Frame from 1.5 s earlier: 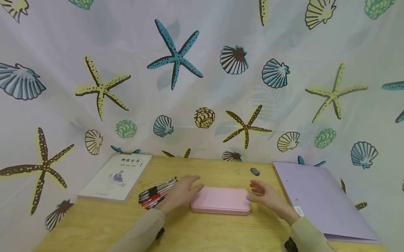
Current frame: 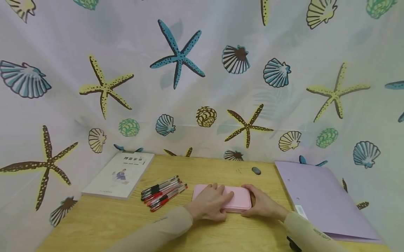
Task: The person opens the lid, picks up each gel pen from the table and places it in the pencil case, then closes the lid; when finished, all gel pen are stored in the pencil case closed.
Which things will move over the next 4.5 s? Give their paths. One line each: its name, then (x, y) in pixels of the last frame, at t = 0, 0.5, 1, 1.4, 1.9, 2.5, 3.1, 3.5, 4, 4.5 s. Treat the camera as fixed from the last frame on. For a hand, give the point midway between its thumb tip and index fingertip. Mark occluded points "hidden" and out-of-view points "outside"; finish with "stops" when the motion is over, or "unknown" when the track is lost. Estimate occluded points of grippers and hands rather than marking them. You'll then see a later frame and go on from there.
pink pencil case: (222, 198) (222, 198) (222, 198) (223, 198) (222, 198) (222, 197) (222, 193) (222, 188) stops
left hand: (214, 195) (217, 196) (217, 197) (216, 195) (210, 185) (205, 177) (204, 170) (194, 160) (191, 158) (189, 158)

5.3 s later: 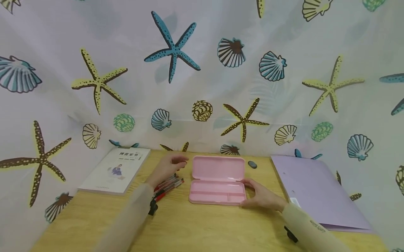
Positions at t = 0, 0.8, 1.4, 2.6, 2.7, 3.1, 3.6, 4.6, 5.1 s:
slim red gel pen: hidden hidden (168, 190) (185, 178) (189, 178) (199, 180) (211, 183) (210, 190) (209, 191)
left hand: (179, 157) (164, 177) (164, 185) (177, 172) (179, 172) (188, 175) (194, 179) (200, 184) (199, 178)

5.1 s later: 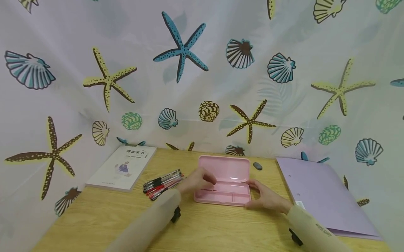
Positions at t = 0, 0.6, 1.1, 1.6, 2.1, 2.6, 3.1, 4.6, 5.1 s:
black gel pen: (170, 189) (170, 189) (170, 189) (170, 189) (169, 189) (172, 193) (174, 190) (206, 178) (214, 185)
left hand: (204, 178) (189, 170) (173, 172) (165, 178) (162, 183) (166, 185) (167, 184) (193, 172) (201, 177)

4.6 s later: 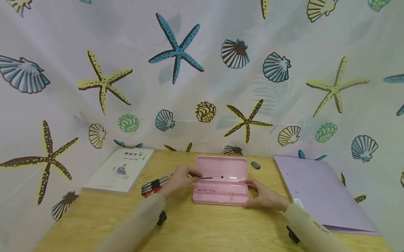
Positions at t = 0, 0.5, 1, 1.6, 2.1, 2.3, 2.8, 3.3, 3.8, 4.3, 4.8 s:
black gel pen: (204, 178) (212, 185) (216, 187) stops
left hand: (191, 173) (199, 178) (203, 180) (204, 182) (202, 180) (201, 178) (194, 170) (179, 170) (171, 172) (161, 180) (161, 182)

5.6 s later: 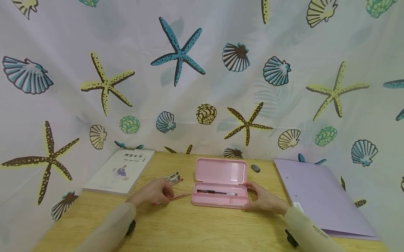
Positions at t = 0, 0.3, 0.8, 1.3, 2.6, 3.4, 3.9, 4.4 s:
red gel pen: (173, 199) (172, 192) (177, 184) (192, 181) (210, 183) (215, 189) stops
left hand: (164, 191) (165, 187) (173, 178) (183, 174) (197, 176) (201, 181) stops

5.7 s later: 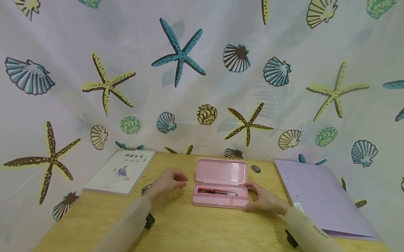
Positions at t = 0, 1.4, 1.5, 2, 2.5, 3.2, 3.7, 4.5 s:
red gel pen with clear barrel: hidden (166, 191) (167, 192) (169, 195) (178, 183) (198, 176) (209, 182) (216, 187)
left hand: (178, 176) (159, 184) (160, 185) (163, 187) (172, 176) (185, 172) (193, 177) (202, 179)

